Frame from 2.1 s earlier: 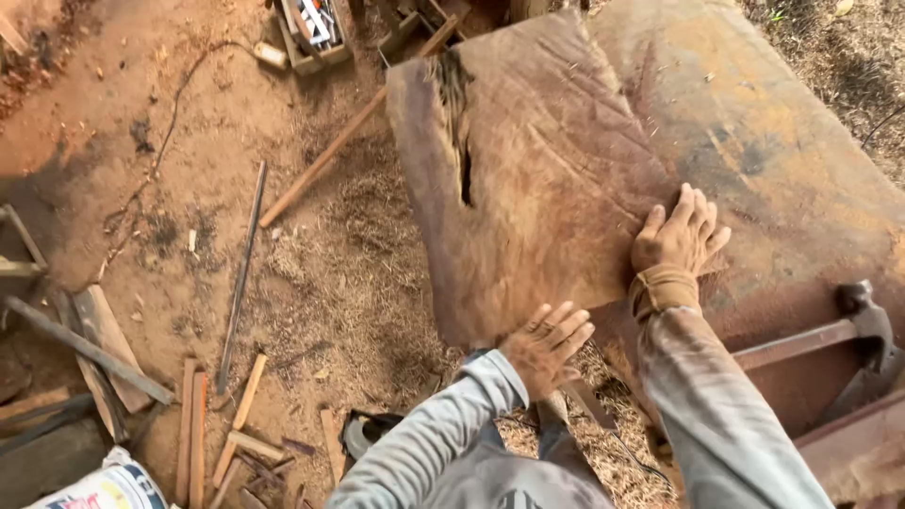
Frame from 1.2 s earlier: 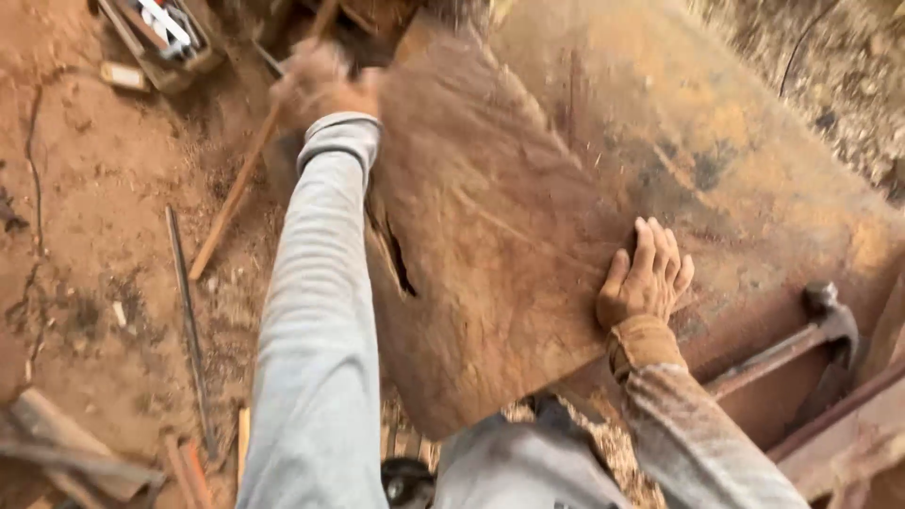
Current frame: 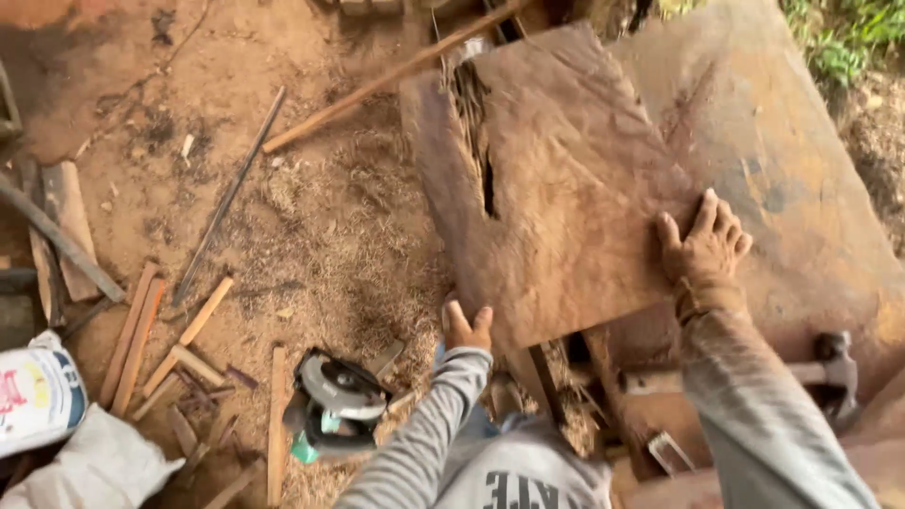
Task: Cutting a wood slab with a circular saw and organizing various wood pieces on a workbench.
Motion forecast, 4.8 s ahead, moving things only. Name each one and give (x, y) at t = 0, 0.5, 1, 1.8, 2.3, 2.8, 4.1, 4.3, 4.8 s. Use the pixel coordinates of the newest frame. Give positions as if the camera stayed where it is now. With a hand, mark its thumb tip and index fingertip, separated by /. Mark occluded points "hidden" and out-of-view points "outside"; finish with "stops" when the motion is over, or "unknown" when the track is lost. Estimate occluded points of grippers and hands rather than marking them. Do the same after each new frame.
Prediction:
large reddish-brown wood slab: (552, 191) (549, 174) (562, 196) (551, 181) (553, 197) (566, 178) (556, 241) (554, 246) (557, 237)
green and silver circular saw: (337, 404) (337, 404) (337, 404) (353, 408) (422, 426) (487, 472) (500, 399) stops
left hand: (487, 307)/(454, 298) (492, 296)/(458, 293) (474, 415)/(470, 421) (361, 420)/(353, 423) (380, 437)/(392, 423) outside (474, 485)/(487, 439) (475, 486)/(492, 448) (480, 486)/(494, 446)
right hand: (662, 211)/(715, 183) (574, 237)/(622, 197) (591, 231)/(637, 190) (586, 229)/(630, 188) (570, 234)/(617, 197) (579, 226)/(630, 188) (570, 234)/(621, 196) stops

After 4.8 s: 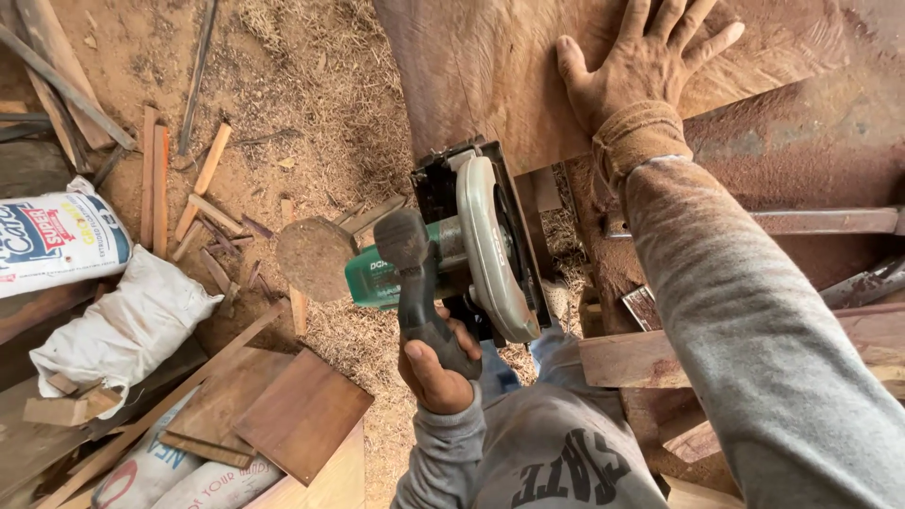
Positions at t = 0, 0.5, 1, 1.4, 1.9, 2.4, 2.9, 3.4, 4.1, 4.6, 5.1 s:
large reddish-brown wood slab: (544, 49) (545, 58) (559, 33) (572, 13) outside outside outside outside outside outside outside
green and silver circular saw: (450, 254) (447, 236) (447, 210) (448, 191) (437, 167) (430, 138) (425, 109) (422, 81) (420, 39) (418, 17) outside
left hand: (405, 347)/(441, 309) (399, 337)/(436, 299) (392, 314)/(430, 280) (388, 287)/(426, 255) (380, 265)/(418, 234) (368, 231)/(410, 204) (364, 194)/(405, 172) (357, 164)/(399, 144) (343, 110)/(389, 100) (339, 79)/(385, 74) (331, 39)/(381, 39)
right hand: (563, 43)/outside (561, 54)/outside (567, 59)/outside (569, 63)/outside (568, 69)/outside (571, 73)/outside (576, 76)/outside (579, 78)/outside (581, 80)/outside (585, 83)/outside (588, 86)/(687, 2)

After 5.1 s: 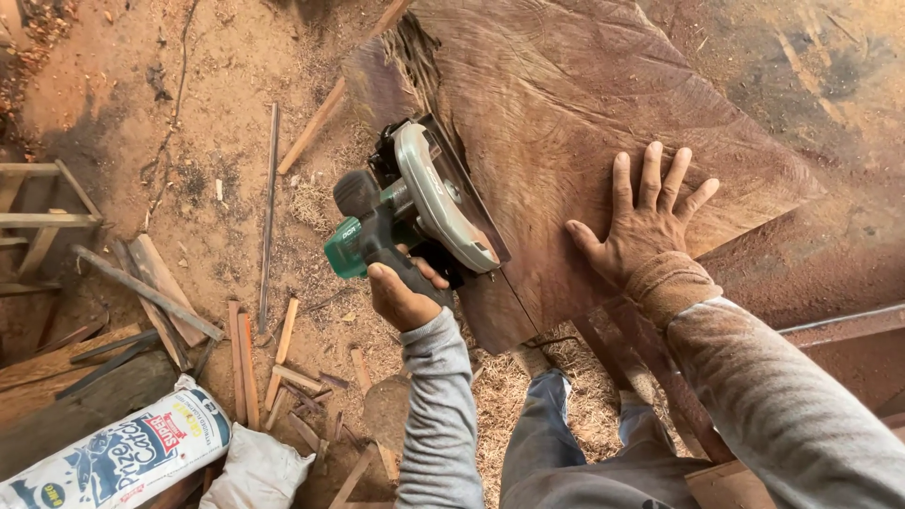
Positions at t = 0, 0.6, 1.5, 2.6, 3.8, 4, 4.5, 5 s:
large reddish-brown wood slab: (559, 141) (557, 134) (553, 122) (576, 116) (575, 168) (579, 183) (508, 165) (668, 49)
green and silver circular saw: (413, 212) (401, 182) (386, 141) (368, 99) (410, 284) (427, 351) (469, 442) (463, 454)
left hand: (366, 269)/(401, 246) (353, 237)/(389, 219) (335, 191)/(375, 178) (309, 136)/(352, 132) (352, 313)/(394, 295) (378, 376)/(417, 358) (449, 443)/(469, 438) (451, 458)/(470, 455)
right hand: (571, 231)/(625, 154) (572, 232)/(629, 158) (577, 233)/(636, 161) (583, 239)/(638, 168) (585, 226)/(641, 155) (590, 216)/(650, 144) (545, 283)/(525, 243) (747, 100)/(761, 43)

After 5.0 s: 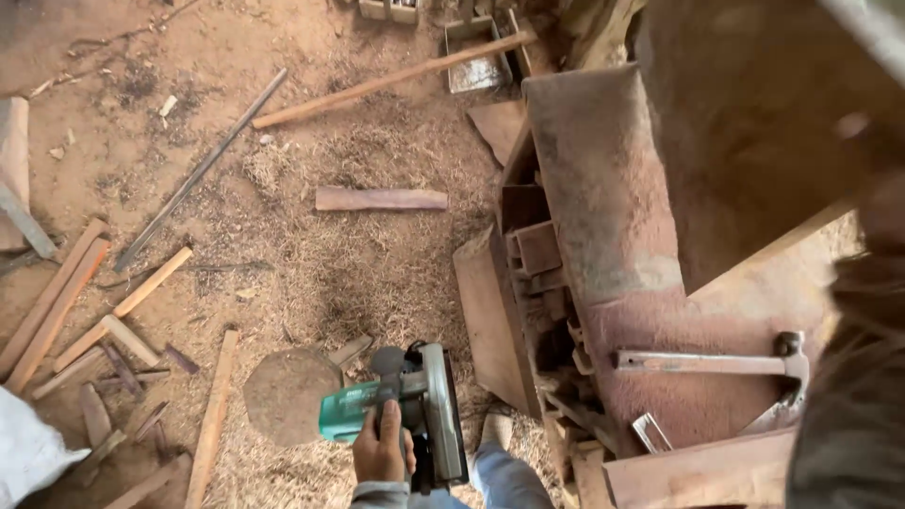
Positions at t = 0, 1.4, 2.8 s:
large reddish-brown wood slab: (756, 127) (611, 163) (652, 149)
green and silver circular saw: (399, 407) (408, 388) (528, 319)
left hand: (389, 405)/(402, 412) (395, 390)/(409, 399) (492, 350)/(501, 338)
right hand: (774, 172)/(779, 154) (591, 278)/(600, 227) (599, 398)/(593, 376)

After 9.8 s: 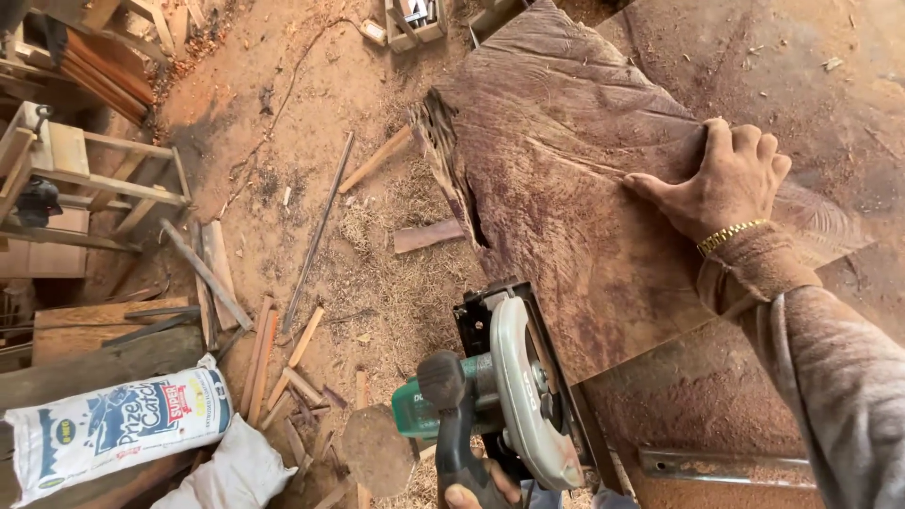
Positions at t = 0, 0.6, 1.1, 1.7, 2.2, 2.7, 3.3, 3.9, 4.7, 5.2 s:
large reddish-brown wood slab: (601, 191) (589, 231) (589, 231) (589, 231) (589, 231) (589, 231) (589, 231) (589, 231) (624, 222) (662, 238)
green and silver circular saw: hidden (488, 407) (492, 388) (493, 389) (492, 385) (486, 387) (490, 379) (493, 389) (505, 401) hidden
right hand: (630, 182)/(713, 123) (627, 212)/(678, 146) (555, 424)/(553, 294) (546, 411)/(541, 332) (536, 398)/(541, 344) (534, 393)/(545, 345) (539, 394)/(553, 312) (543, 399)/(551, 317) (548, 326)/(559, 246) (557, 337)/(580, 249)

